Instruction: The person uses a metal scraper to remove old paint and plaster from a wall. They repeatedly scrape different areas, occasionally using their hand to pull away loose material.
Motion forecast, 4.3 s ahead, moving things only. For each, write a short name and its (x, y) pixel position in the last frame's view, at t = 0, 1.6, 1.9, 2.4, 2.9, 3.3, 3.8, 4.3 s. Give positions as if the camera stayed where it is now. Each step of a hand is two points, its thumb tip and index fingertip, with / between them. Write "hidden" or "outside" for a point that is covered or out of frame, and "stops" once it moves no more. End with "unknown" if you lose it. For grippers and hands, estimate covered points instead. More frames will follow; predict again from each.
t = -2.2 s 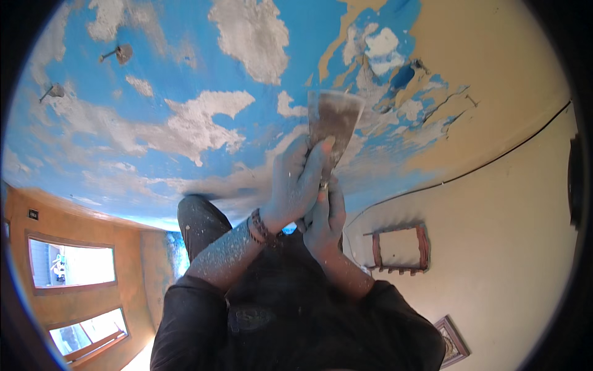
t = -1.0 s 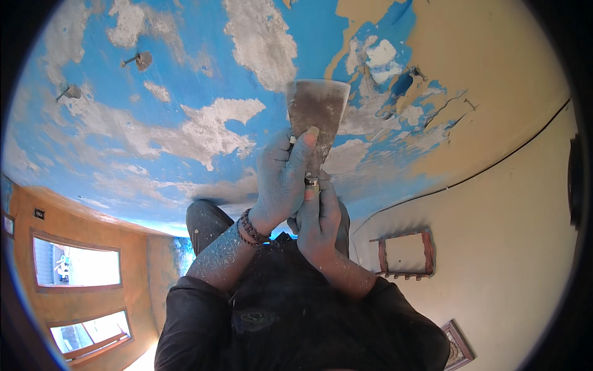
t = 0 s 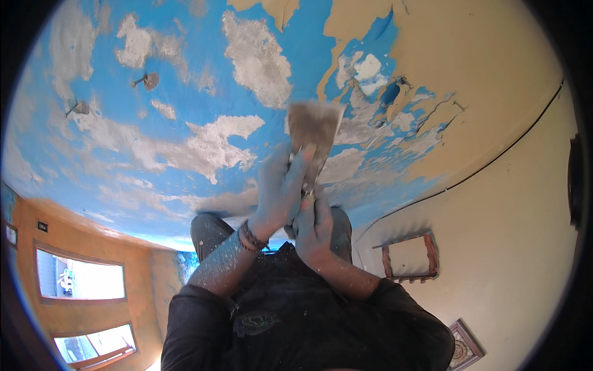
metal paint scraper: (312, 147) (349, 140) (344, 141) (354, 131) (354, 145) (333, 160) (321, 157) (324, 147)
left hand: (305, 151)/(306, 160) (349, 154)/(348, 161) (349, 154)/(347, 160) (359, 143)/(356, 151) (359, 150)/(355, 164) (337, 164)/(340, 176) (324, 162)/(329, 175) (324, 156)/(330, 170)
right hand: (306, 199)/(301, 180) (345, 195)/(336, 181) (345, 196)/(333, 181) (349, 190)/(338, 172) (354, 193)/(343, 177) (333, 207)/(325, 191) (323, 206)/(316, 194) (321, 202)/(315, 186)

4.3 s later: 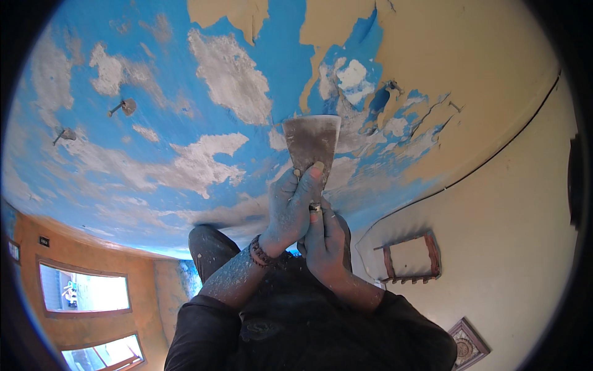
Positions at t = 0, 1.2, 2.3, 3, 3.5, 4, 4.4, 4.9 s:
metal paint scraper: (314, 160) (313, 160) (320, 136) (325, 138) (322, 118) (294, 194) (331, 205) (274, 129)
left hand: (314, 169)/(322, 183) (315, 167)/(318, 183) (323, 145)/(318, 175) (331, 141)/(330, 161) (327, 122)/(323, 151) (299, 201)/(298, 211) (160, 156)/(157, 141) (85, 123)/(116, 111)
right hand: (313, 215)/(308, 199) (306, 215)/(298, 201) (309, 204)/(299, 187) (318, 199)/(303, 183) (313, 191)/(296, 176) (298, 230)/(293, 227) (323, 244)/(319, 241) (279, 178)/(274, 142)

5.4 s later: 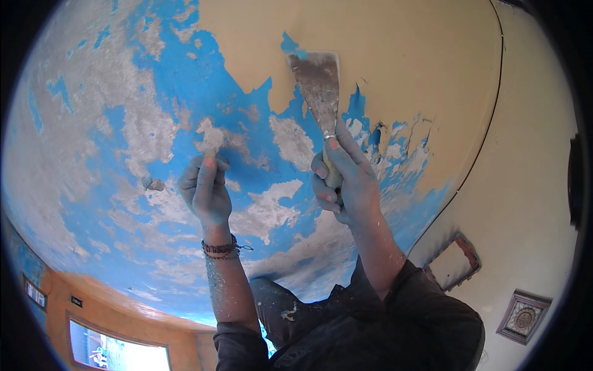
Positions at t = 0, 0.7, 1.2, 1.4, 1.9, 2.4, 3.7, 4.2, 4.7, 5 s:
metal paint scraper: (324, 109) (331, 198) (327, 176) (335, 138) (256, 113) (217, 131) (169, 73) (160, 46) (172, 52) (167, 40)
left hand: (206, 156)/(221, 162) (295, 111)/(271, 75) outside (258, 32)/(219, 2) (280, 148)/(255, 137) (240, 166)/(218, 163) (187, 105)/(168, 107) (177, 78)/(160, 81) (181, 73)/(168, 70) (179, 56)/(166, 62)
right hand: (334, 150)/(327, 130) (341, 228)/(332, 214) (342, 212)/(330, 199) (341, 179)/(333, 163) (276, 156)/(276, 147) (424, 165)/(426, 161) (423, 129)/(424, 127) (424, 129)/(423, 125) (426, 129)/(425, 125) (426, 130)/(425, 130)

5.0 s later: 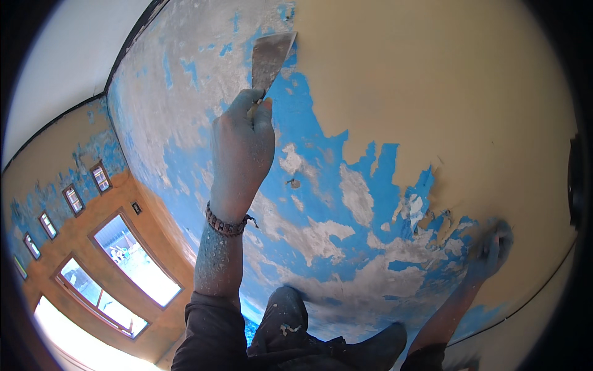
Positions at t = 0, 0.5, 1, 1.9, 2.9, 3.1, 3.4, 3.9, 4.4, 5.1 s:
metal paint scraper: (263, 77) (262, 25) (265, 52) (268, 1) outside outside outside outside stops
left hand: (268, 94)/(262, 93) (268, 50)/(260, 50) (264, 68)/(261, 67) (270, 14)/(263, 14) outside outside outside outside outside outside

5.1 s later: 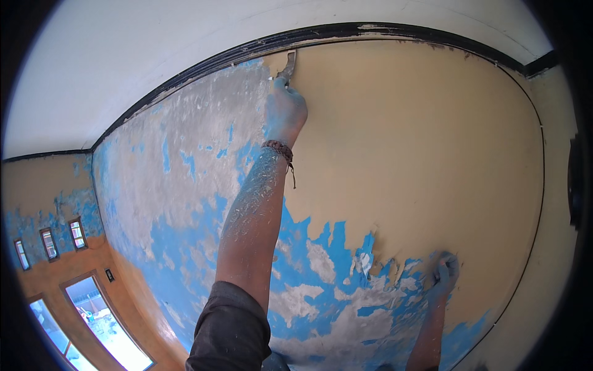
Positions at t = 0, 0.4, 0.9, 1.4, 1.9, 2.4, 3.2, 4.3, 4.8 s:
metal paint scraper: (287, 71) (279, 65) (264, 83) (263, 45) (293, 66) (280, 49) (266, 53) (204, 106) (270, 97)
left hand: (290, 91)/(284, 78) (271, 73)/(269, 73) (265, 104)/(256, 107) (274, 72)/(266, 72) (279, 78)/(275, 60) (280, 68)/(270, 55) (273, 65)/(262, 69) (208, 122)/(195, 124) (269, 114)/(259, 114)

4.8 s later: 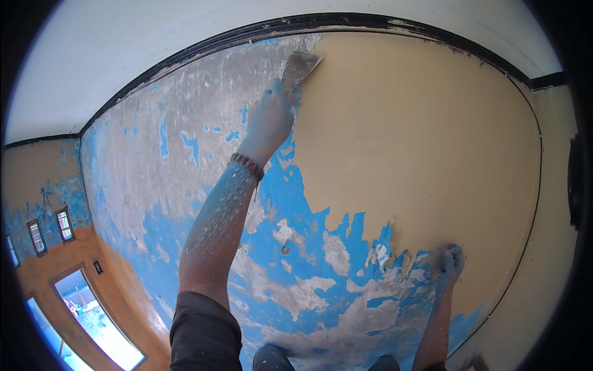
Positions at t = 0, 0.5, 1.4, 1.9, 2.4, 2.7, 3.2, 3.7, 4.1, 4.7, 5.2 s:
metal paint scraper: (292, 79) (293, 54) (260, 141) (264, 125) (270, 114) (269, 118) (273, 97) (265, 108) (265, 96) (275, 78) (278, 75)
left hand: (290, 98)/(278, 96) (287, 65)/(275, 68) (259, 162)/(253, 152) (263, 137)/(259, 132) (270, 134)/(267, 131) (271, 135)/(268, 130) (273, 111)/(269, 106) (267, 123)/(263, 117) (264, 120)/(262, 114) (276, 93)/(271, 87) (275, 94)/(272, 87)

